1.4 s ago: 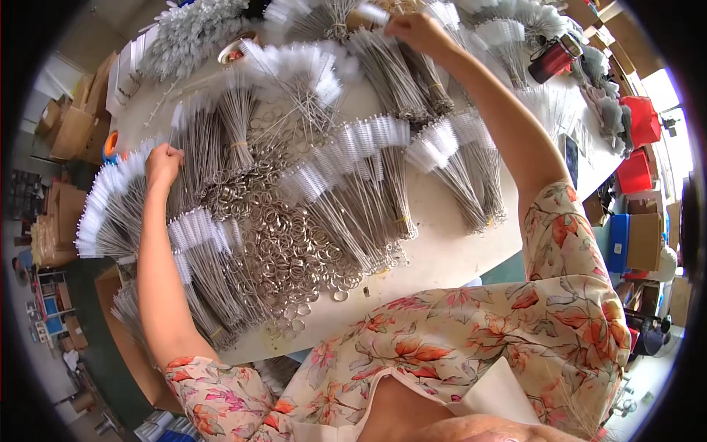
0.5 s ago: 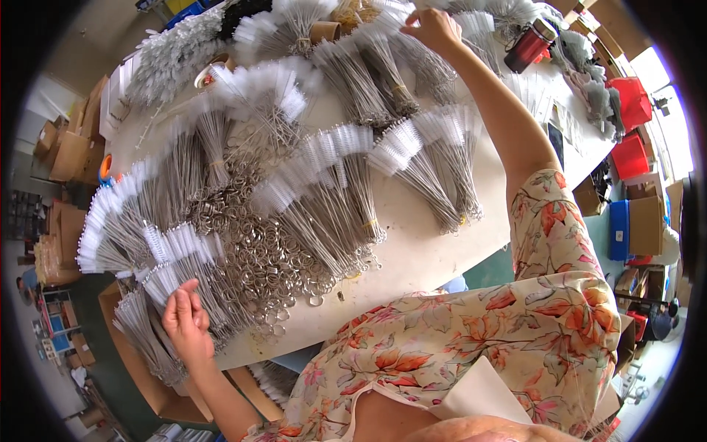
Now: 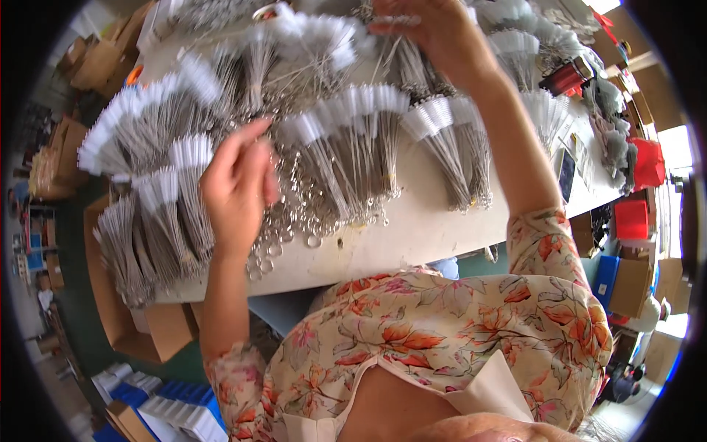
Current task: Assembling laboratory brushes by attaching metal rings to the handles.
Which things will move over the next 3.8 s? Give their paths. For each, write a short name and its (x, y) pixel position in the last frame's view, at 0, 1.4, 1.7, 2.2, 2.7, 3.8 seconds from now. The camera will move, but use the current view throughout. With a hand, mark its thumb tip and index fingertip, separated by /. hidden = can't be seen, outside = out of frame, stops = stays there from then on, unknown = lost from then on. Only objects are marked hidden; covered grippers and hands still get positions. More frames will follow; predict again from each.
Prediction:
bunch of white-bristled wire brushes: (411, 22) (453, 194) (419, 220) (344, 223) (364, 209) (357, 234)
metal split ring: hidden hidden (247, 197) (275, 219) (274, 247) (301, 282)
left hand: (262, 145)/(270, 125) (265, 202)/(257, 195) (246, 190)/(240, 191) (263, 213)/(269, 205) (275, 250)/(266, 223) (233, 188)/(224, 190)
right hand: outside (389, 232)/(387, 228) (362, 237)/(362, 231) (292, 237)/(289, 234) (302, 258)/(293, 255) (318, 274)/(314, 271)

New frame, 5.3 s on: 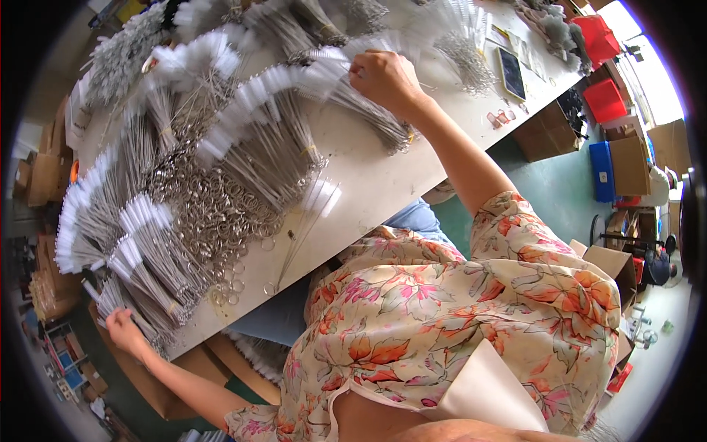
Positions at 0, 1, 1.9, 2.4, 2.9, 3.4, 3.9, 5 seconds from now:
bunch of white-bristled wire brushes: (300, 234) (300, 234) (300, 234) (301, 234) (302, 233) (282, 247) (241, 245) (230, 262)
metal split ring: (270, 290) (270, 290) (270, 290) (266, 288) (262, 286) (219, 291) (196, 290) (174, 301)
bunch of white-bristled wire brushes: (356, 64) hidden (256, 221) (310, 282) (366, 204) (287, 276) (216, 277) (210, 295)
left hand: (118, 311)/(117, 309) (136, 269)/(143, 251) (233, 260)/(136, 236) (288, 294)/(266, 290) (265, 289)/(261, 292) (219, 292)/(215, 281) (204, 289)/(173, 273) (170, 291)/(179, 276)
right hand: (354, 74)/(358, 73) outside (242, 228)/(247, 234) (277, 290)/(294, 296) (328, 240)/(324, 235) (260, 290)/(260, 284) (194, 270)/(199, 269) (199, 285)/(199, 281)

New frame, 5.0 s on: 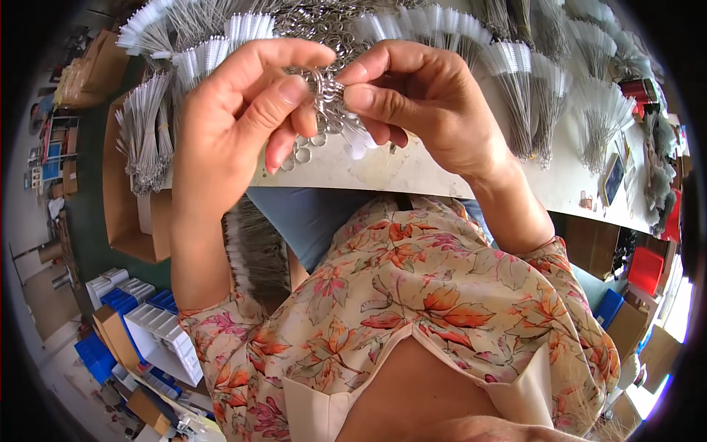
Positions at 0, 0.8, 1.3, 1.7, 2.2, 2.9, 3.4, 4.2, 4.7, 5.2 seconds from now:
bunch of white-bristled wire brushes: (348, 119) (222, 247) (291, 238) hidden hidden hidden hidden hidden hidden hidden
bunch of white-bristled wire brushes: (348, 119) (215, 259) (286, 241) hidden hidden hidden hidden hidden hidden hidden
bunch of white-bristled wire brushes: hidden hidden hidden hidden hidden outside outside outside (564, 23) outside
left hand: (308, 76)/(326, 75) (247, 226)/(246, 227) (294, 258)/(293, 259) (223, 174)/(231, 163) (213, 9)/(200, 20) outside outside outside (279, 2)/(293, 8) (366, 21)/(379, 28)
right hand: (352, 98)/(345, 98) (332, 177)/(329, 175) (341, 174)/(341, 172) (348, 146)/(345, 144) outside outside outside outside (554, 19)/(558, 19) outside

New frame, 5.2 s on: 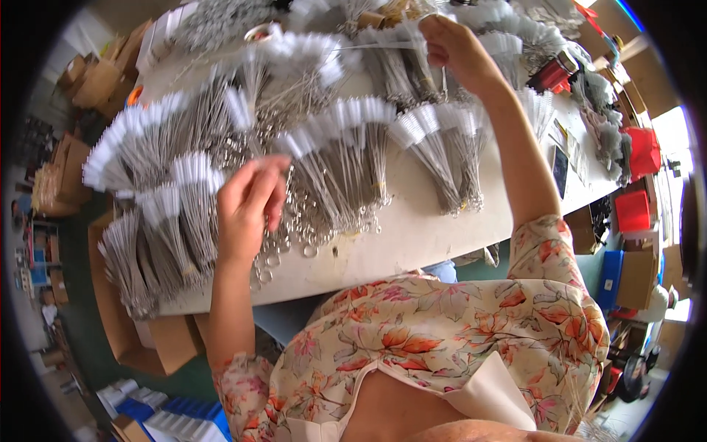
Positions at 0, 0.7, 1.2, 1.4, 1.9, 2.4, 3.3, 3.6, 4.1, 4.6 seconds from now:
bunch of white-bristled wire brushes: (425, 42) (435, 120) (451, 107) (388, 119) (367, 221) (356, 256) (325, 219) (351, 215) (293, 246) (281, 259)
metal split ring: hidden hidden hidden hidden hidden hidden (275, 211) (270, 241) (249, 261) (247, 258)
left hand: (273, 169)/(287, 166) (328, 104)/(324, 97) (335, 67)/(322, 70) (391, 149)/(390, 140) (343, 220)/(348, 208) (333, 266)/(322, 260) (265, 212)/(270, 210) (261, 245)/(257, 225) (252, 267)/(231, 247) (245, 265)/(230, 243)
right hand: (428, 21)/(425, 33) (433, 114)/(421, 121) (443, 109)/(427, 111) (394, 122)/(373, 130) (367, 155)/(352, 159) (338, 256)/(340, 265) (290, 230)/(286, 223) (294, 255)/(290, 252) (272, 257)/(272, 256) (253, 262)/(266, 270)

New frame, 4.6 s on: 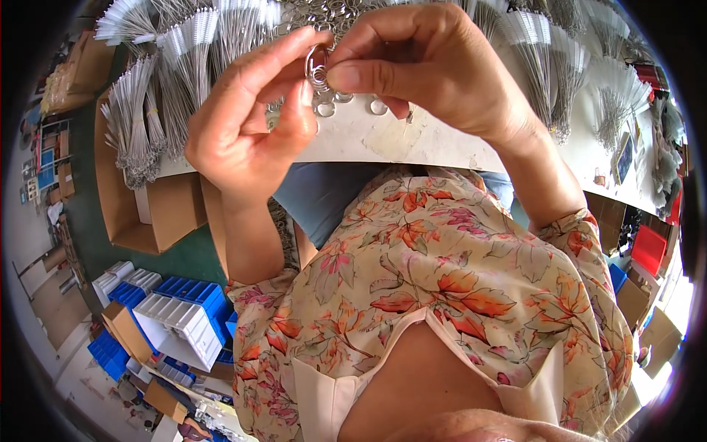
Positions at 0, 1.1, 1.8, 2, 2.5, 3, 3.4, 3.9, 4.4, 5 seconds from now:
bunch of white-bristled wire brushes: (370, 83) (404, 100) (431, 118) (433, 123) (425, 126) stops
metal split ring: (316, 66) (335, 96) (353, 131) (359, 141) stops
bunch of white-bristled wire brushes: hidden hidden hidden hidden hidden (583, 57) (545, 53) (621, 80) (635, 110) (646, 123)
left hand: (305, 79)/(296, 33) (326, 109)/(334, 68) (244, 37)/(234, 36) (233, 43)/(221, 53) (206, 43)/(202, 45) (163, 111)/(161, 120) (154, 113)/(152, 119) (131, 94)/(128, 84) (155, 74)/(169, 66) (265, 37)/(288, 36)
right hand: (341, 52)/(345, 86) (361, 106)/(355, 93) (377, 136)/(367, 132) (382, 138)/(376, 131) (430, 15)/(432, 13) (574, 61)/(569, 55) (543, 55)/(541, 54) (613, 69)/(609, 67) (629, 104)/(632, 106) (640, 113)/(641, 118)

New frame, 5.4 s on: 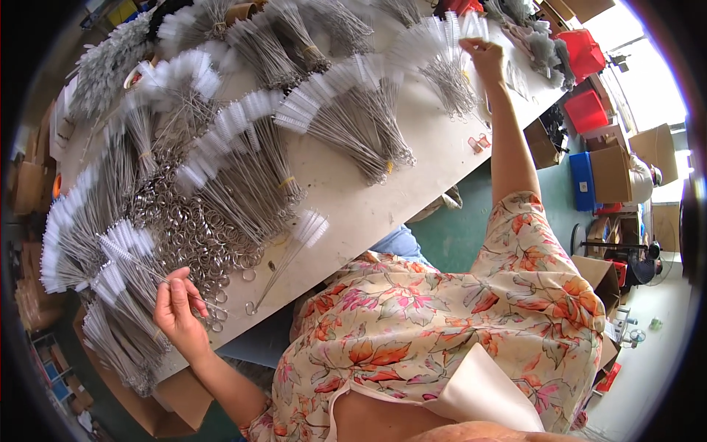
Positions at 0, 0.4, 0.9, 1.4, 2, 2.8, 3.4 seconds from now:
bunch of white-bristled wire brushes: (287, 260) (287, 260) (287, 260) (287, 260) (287, 260) (297, 260) (273, 285)
metal split ring: (251, 307) (251, 307) (251, 307) (251, 307) (251, 307) (239, 311) (232, 317)
bunch of white-bristled wire brushes: (475, 46) (380, 26) (244, 291) (249, 284) (415, 181) (310, 246) (301, 269)
left hand: (173, 280)/(185, 271) (196, 251)/(194, 229) (229, 246)/(208, 245) (290, 329)/(195, 239) (237, 311)/(230, 309) (233, 305)/(231, 298) (231, 322)/(225, 304)
right hand: (459, 42)/(462, 42) outside (228, 197)/(220, 209) (226, 289)/(233, 292) (365, 218)/(365, 217) (287, 283)/(285, 287) (273, 295)/(267, 297)

